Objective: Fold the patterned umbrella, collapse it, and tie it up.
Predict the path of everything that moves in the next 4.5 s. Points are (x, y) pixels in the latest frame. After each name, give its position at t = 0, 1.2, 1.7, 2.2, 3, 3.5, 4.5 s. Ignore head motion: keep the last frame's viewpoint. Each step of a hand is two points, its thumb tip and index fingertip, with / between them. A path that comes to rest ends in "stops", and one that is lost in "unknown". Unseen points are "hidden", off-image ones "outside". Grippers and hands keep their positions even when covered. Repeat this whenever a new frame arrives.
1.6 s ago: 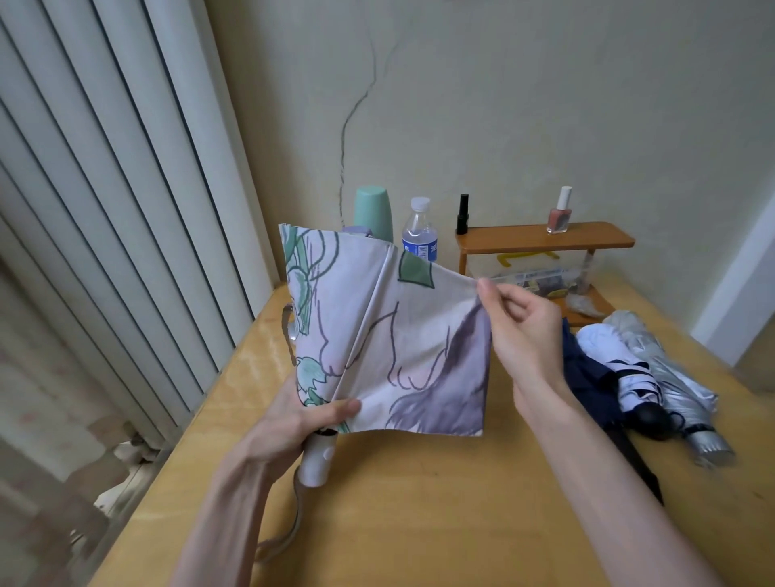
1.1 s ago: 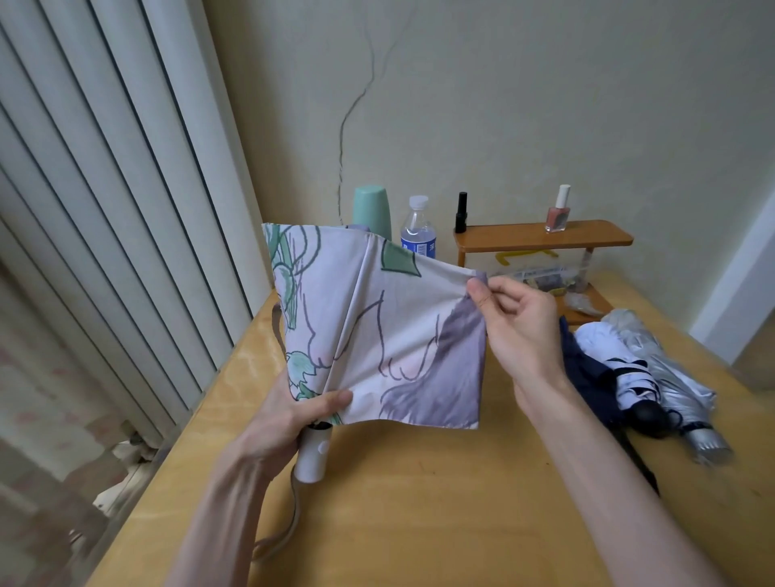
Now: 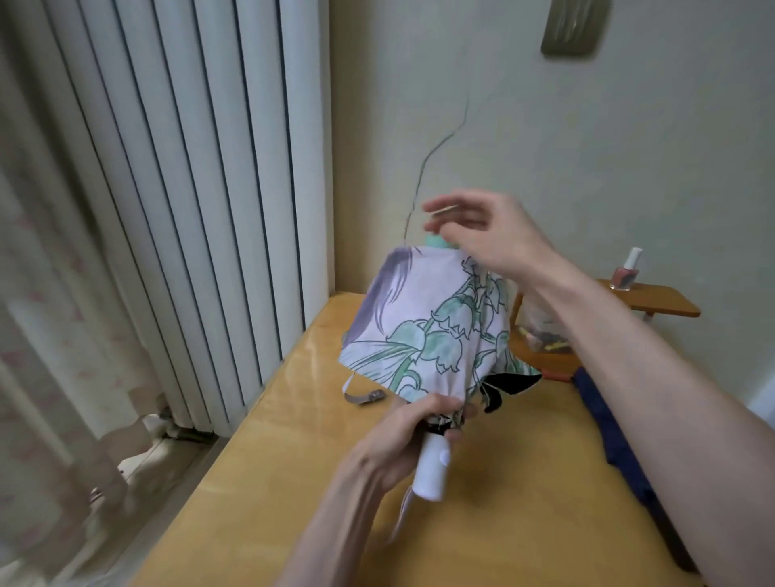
lilac floral folding umbrella: (438, 336) (485, 321) (464, 338) (461, 340) (461, 341) (460, 339) (467, 339)
left hand: (466, 411)/(467, 388) (488, 383)/(419, 294) (464, 420)/(436, 351) (468, 414)/(416, 334) (475, 415)/(414, 337) (478, 414)/(410, 336) (481, 421)/(417, 341)
right hand: (439, 239)/(429, 216) (496, 228)/(514, 227) (444, 265)/(462, 257) (418, 272)/(430, 275) (411, 264)/(424, 261) (415, 258)/(424, 267) (448, 258)/(427, 256)

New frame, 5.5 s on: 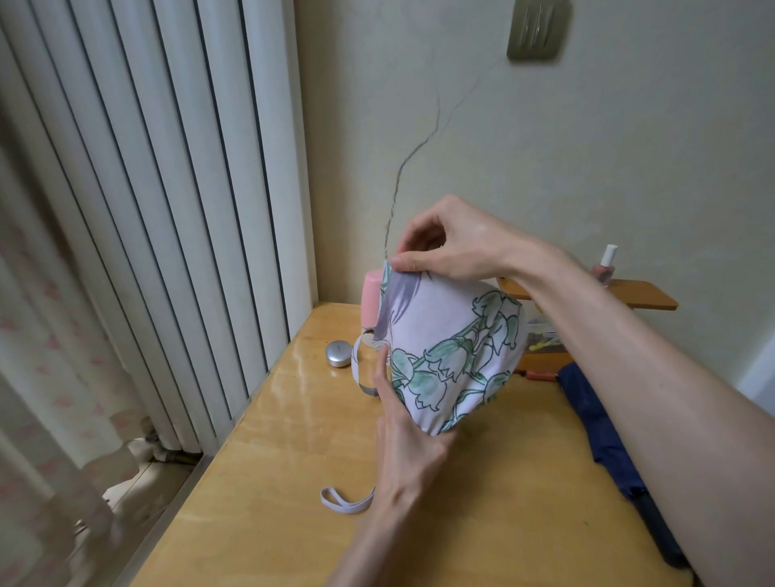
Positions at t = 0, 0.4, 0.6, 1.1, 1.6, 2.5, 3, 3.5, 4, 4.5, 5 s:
lilac floral folding umbrella: (443, 345) (448, 353) (432, 351) (438, 352) (402, 340) (399, 336) (401, 326) (397, 325) (386, 330) (386, 327) (382, 322)
right hand: (390, 264)/(401, 268) (377, 264)/(389, 265) (426, 281)/(425, 261) (441, 281)/(445, 259) (442, 377)/(443, 360) (458, 381)/(476, 335) (531, 357)/(523, 324) (508, 352)/(507, 327) (503, 352)/(508, 340) (488, 351)/(492, 334) (405, 433)/(413, 373)

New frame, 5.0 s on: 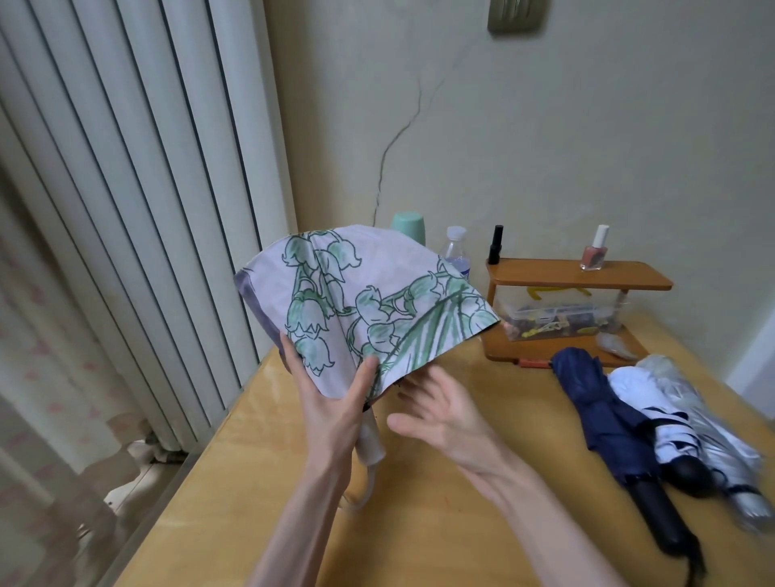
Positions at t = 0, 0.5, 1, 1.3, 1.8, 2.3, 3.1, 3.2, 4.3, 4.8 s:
lilac floral folding umbrella: (361, 315) (358, 317) (362, 324) (365, 326) (361, 330) (417, 374) (417, 378) (418, 374) (406, 367) (401, 366)
left hand: (379, 359)/(287, 326) (378, 365)/(284, 328) (389, 374)/(300, 328) (361, 360)/(302, 329) (368, 383)/(317, 331) (402, 417)/(371, 339) (390, 414)/(356, 336) (392, 416)/(357, 339) (376, 451)/(362, 368) (372, 445)/(355, 360)
right hand: (388, 429)/(395, 366) (397, 432)/(374, 381) (462, 361)/(474, 322) (473, 359)/(476, 320) (480, 382)/(473, 304) (468, 367)/(466, 351) (510, 385)/(528, 383) (516, 377)/(522, 371) (528, 328)/(518, 330) (535, 314)/(526, 353)

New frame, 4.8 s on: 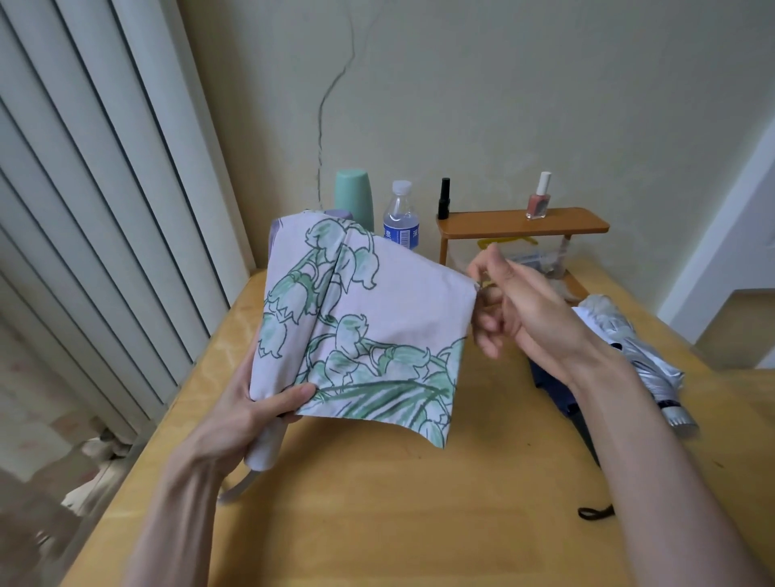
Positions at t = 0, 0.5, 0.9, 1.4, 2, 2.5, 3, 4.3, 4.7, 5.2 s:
lilac floral folding umbrella: (346, 324) (352, 307) (351, 296) (354, 297) (360, 300) (352, 302) (351, 314) (338, 288) (330, 290) (345, 291)
left hand: (321, 407)/(302, 325) (347, 373)/(282, 285) (346, 358)/(272, 278) (348, 361)/(274, 279) (352, 369)/(289, 279) (350, 364)/(281, 282) (333, 373)/(279, 284) (342, 336)/(254, 284) (352, 347)/(262, 282) (374, 320)/(385, 341)
right hand: (475, 258)/(470, 299) (466, 274)/(458, 247) (461, 269)/(464, 267) (478, 252)/(473, 240) (463, 273)/(459, 276) (455, 272)/(450, 275) (471, 301)/(471, 299) (444, 276)/(437, 292) (421, 235)/(418, 207) (266, 228)/(243, 208)

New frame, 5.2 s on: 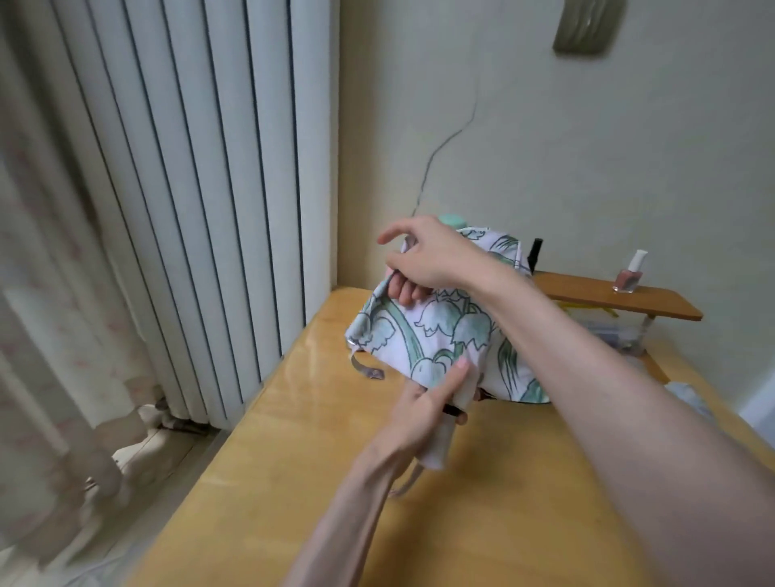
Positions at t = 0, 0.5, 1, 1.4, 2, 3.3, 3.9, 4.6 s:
lilac floral folding umbrella: (451, 329) (454, 320) (452, 328) (480, 310) (464, 336) (410, 325) (415, 321) (403, 320)
left hand: (476, 361)/(476, 382) (467, 361)/(470, 382) (422, 366)/(455, 393) (483, 364)/(428, 295) (476, 400)/(459, 379) (430, 370)/(413, 367) (421, 355)/(404, 369) (409, 353)/(389, 360)
right hand: (395, 261)/(375, 240) (453, 245)/(465, 236) (447, 257)/(457, 251) (479, 226)/(485, 221) (428, 240)/(438, 244) (492, 370)/(490, 327) (523, 349)/(537, 321) (496, 377)/(495, 332)

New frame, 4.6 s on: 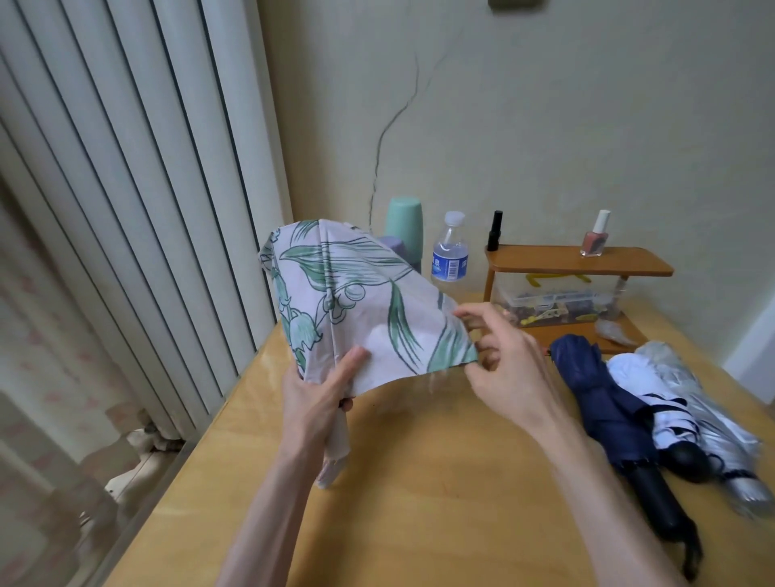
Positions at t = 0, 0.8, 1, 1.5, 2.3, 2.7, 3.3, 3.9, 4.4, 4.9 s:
lilac floral folding umbrella: (354, 315) (401, 364) (395, 358) (408, 368) (410, 367) (409, 364) (397, 351) (369, 339) (397, 353) (382, 335)
left hand: (362, 350)/(346, 359) (386, 409)/(375, 368) (375, 401)/(361, 366) (394, 415)/(382, 368) (389, 396)/(380, 384) (395, 410)/(379, 387) (381, 391)/(363, 385) (365, 393)/(345, 381) (356, 370)/(354, 361) (381, 400)/(360, 368)
right hand: (458, 363)/(451, 316) (439, 398)/(436, 380) (440, 388)/(450, 392) (436, 364)/(428, 336) (481, 344)/(478, 360) (474, 343)/(477, 346) (473, 342)/(464, 322) (499, 301)/(494, 287) (482, 326)/(469, 328) (456, 328)/(449, 308)

